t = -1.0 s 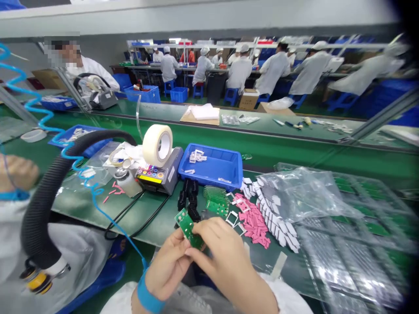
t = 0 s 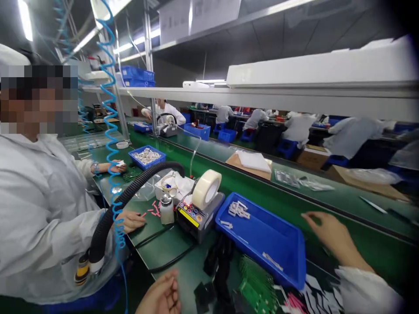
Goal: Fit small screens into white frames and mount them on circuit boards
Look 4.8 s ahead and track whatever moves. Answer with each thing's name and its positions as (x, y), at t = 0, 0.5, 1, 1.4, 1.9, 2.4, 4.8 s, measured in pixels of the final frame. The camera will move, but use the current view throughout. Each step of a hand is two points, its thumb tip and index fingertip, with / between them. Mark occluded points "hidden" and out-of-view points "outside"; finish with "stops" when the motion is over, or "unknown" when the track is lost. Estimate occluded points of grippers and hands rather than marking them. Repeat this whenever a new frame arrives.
green circuit board: (323, 268) (311, 264) (311, 264) (311, 264) (311, 264) (311, 264) hidden
left hand: (177, 275)/(176, 272) (174, 291)/(176, 283) (174, 298)/(175, 289) outside/(199, 313) outside outside outside
right hand: (305, 208)/(311, 218) (197, 233)/(196, 217) (209, 255)/(211, 229) outside outside outside outside

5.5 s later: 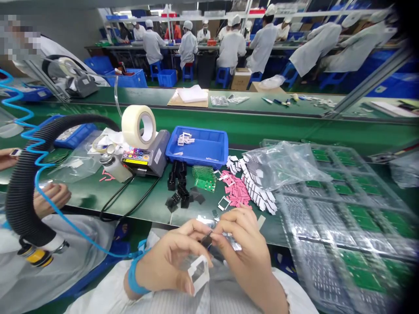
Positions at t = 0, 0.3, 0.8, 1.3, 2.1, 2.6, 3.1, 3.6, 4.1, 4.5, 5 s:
white plastic frame: (198, 273) (195, 262) (172, 236) (162, 250) (179, 271) (166, 241) (165, 227) (175, 220) (179, 234) (174, 230) (177, 226)
small dark screen: (207, 242) (201, 234) (176, 219) (183, 236) (186, 235) (180, 223) (181, 217) (189, 219) (179, 234) (174, 231) (177, 227)
left hand: (194, 292)/(213, 269) (191, 275)/(207, 257) (168, 238)/(182, 228) (151, 249)/(176, 249) outside/(194, 261) (159, 241)/(180, 239) (157, 221)/(179, 222) (169, 221)/(186, 213) (170, 237)/(190, 232) (171, 232)/(185, 217) (168, 226)/(182, 217)
right hand: (217, 227)/(216, 237) (210, 225)/(207, 233) (195, 226)/(194, 215) (187, 255)/(186, 225) (194, 221)/(196, 230) (200, 228)/(200, 239) (200, 222)/(196, 207) (191, 223)/(193, 211) (187, 240)/(184, 228) (180, 240)/(174, 219) (242, 187)/(235, 183)

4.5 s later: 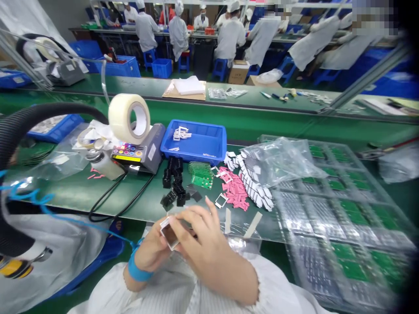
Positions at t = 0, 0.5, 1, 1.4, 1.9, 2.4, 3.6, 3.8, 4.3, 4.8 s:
white plastic frame: (170, 234) (174, 228) (173, 233) (176, 230) (181, 228) (174, 242) (178, 245) (182, 232) (184, 217) (188, 218)
small dark screen: (170, 235) (174, 229) (173, 233) (176, 230) (181, 229) (174, 242) (178, 246) (182, 232) hidden hidden
white square backing plate: hidden hidden hidden (236, 164) (215, 209) (187, 221) (197, 234) (209, 209) (186, 217) (187, 217)
left hand: (167, 237)/(183, 219) (164, 229)/(179, 218) (165, 233)/(180, 224) (167, 229)/(182, 220) (171, 230)/(189, 221) (163, 243)/(184, 230) (166, 247)/(193, 237) (175, 239)/(193, 221) (186, 225)/(190, 207) (182, 217)/(189, 212)
right hand: (178, 244)/(170, 221) (241, 184)/(234, 180) (231, 166)/(234, 166) (237, 166)/(234, 166) (221, 202)/(218, 201) (186, 214)/(178, 216) (202, 232)/(185, 224) (217, 210)/(201, 203) (189, 219)/(183, 214) (235, 199)/(230, 198)

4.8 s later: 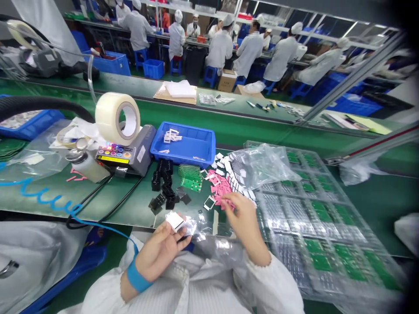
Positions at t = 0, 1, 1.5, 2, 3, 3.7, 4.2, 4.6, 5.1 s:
white plastic frame: (175, 222) (166, 226) (148, 217) (108, 230) (53, 247) (138, 231) (146, 223) (137, 215) (156, 228)
small dark screen: hidden hidden hidden hidden (53, 247) (138, 231) (146, 223) hidden hidden
white square backing plate: (175, 221) (166, 225) (148, 217) hidden hidden hidden hidden hidden (156, 228)
pink connector strip: (223, 202) (169, 235) (155, 222) hidden hidden hidden hidden hidden hidden
left hand: (170, 221)/(177, 215) (160, 227)/(174, 214) (141, 221)/(155, 206) (123, 247)/(130, 230) (55, 253)/(54, 238) (133, 231)/(145, 217) (140, 224)/(148, 209) (142, 218)/(143, 214) (152, 226)/(162, 218)
right hand: (221, 201)/(217, 200) (183, 225)/(175, 229) (147, 229)/(153, 211) (134, 233)/(138, 228) (109, 168)/(118, 177) (145, 229)/(147, 238) (157, 212)/(158, 219) (139, 238)/(135, 211) (164, 236)/(161, 229)

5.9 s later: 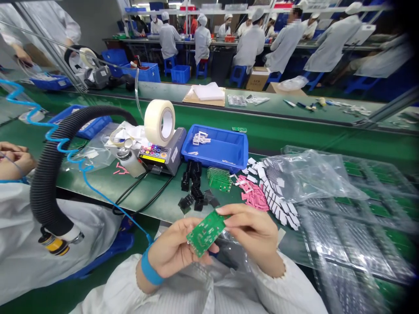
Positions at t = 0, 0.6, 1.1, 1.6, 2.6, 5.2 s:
green circuit board: (206, 232) (193, 246) (203, 199) (256, 131) (270, 142) hidden
white plastic frame: (237, 211) (237, 211) (237, 211) (237, 211) (236, 207) (209, 249)
left hand: (199, 227)/(210, 227) (182, 231)/(201, 242) (207, 206)/(210, 197) (176, 200)/(180, 196) (201, 219)/(203, 216) (222, 232)/(218, 234)
right hand: (227, 222)/(226, 225) (219, 236)/(202, 235) (206, 217)/(204, 209) (257, 133)/(259, 133) (240, 206)/(238, 202) (242, 250)/(238, 241)

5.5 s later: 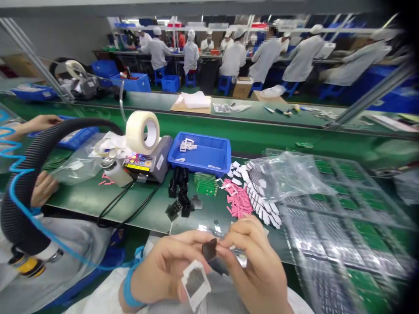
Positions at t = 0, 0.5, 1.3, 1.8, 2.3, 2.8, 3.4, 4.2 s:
white plastic frame: (196, 284) (191, 280) (175, 239) (162, 255) (164, 277) (173, 278) (164, 230) (172, 235)
small dark screen: (209, 249) (205, 242) (191, 227) (189, 241) (187, 243) (190, 243) (183, 222) (199, 229)
left hand: (191, 306)/(211, 273) outside/(209, 266) (168, 231)/(184, 233) (157, 239)/(179, 252) (155, 293)/(184, 267) (171, 304)/(193, 266) (163, 222)/(181, 228) (172, 225)/(192, 227)
right hand: (224, 239)/(223, 249) (215, 234)/(214, 243) (196, 239)/(196, 219) (191, 266)/(193, 231) (198, 232)/(197, 235) (201, 229)/(200, 238) (205, 229)/(209, 238) (199, 236)/(203, 222)

